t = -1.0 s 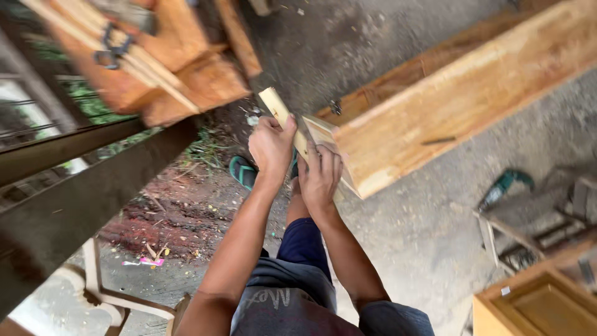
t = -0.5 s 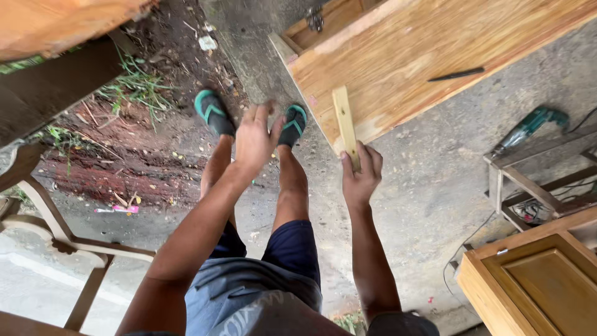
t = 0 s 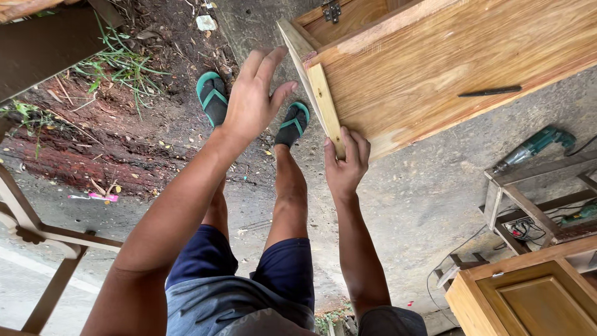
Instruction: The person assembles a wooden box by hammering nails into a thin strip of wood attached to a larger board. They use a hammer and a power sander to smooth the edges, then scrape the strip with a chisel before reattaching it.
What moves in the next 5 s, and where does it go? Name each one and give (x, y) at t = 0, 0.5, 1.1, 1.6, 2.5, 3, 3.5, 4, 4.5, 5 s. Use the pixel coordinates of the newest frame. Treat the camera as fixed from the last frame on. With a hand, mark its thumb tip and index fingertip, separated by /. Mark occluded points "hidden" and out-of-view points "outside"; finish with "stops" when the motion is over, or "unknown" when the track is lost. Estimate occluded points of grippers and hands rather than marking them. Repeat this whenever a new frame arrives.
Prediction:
thin pale wood strip: (326, 110) (324, 109) (323, 109) (325, 108) (327, 101) (327, 115) (327, 128) (316, 124) (333, 126) (337, 131)
claw hammer with wrapped handle: hidden hidden hidden hidden hidden hidden outside outside (545, 133) (515, 106)
left hand: (295, 86)/(282, 49) (315, 95)/(301, 53) (314, 83)/(302, 57) (314, 83)/(301, 59) (317, 79)/(305, 57) (301, 65)/(291, 46) (319, 80)/(317, 55) (289, 78)/(268, 56) (337, 107)/(310, 102) (342, 119)/(316, 119)
right hand: (329, 140)/(344, 128) (324, 137)/(340, 126) (324, 136)/(339, 124) (325, 136)/(339, 123) (325, 137)/(343, 121) outside unknown

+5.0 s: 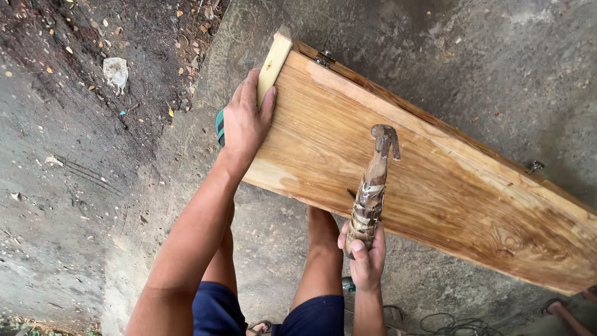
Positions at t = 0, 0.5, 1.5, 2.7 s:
thin pale wood strip: (259, 95) (263, 90) (264, 82) (242, 80)
claw hammer with wrapped handle: (372, 187) (431, 63) (449, 50) (439, 54)
left hand: (272, 90)/(255, 67) (273, 93)/(255, 65) (275, 85)/(256, 56) (262, 72)/(243, 44)
right hand: (355, 241)/(358, 218) (397, 129)/(422, 116) (400, 112)/(424, 101) (391, 109)/(421, 98)

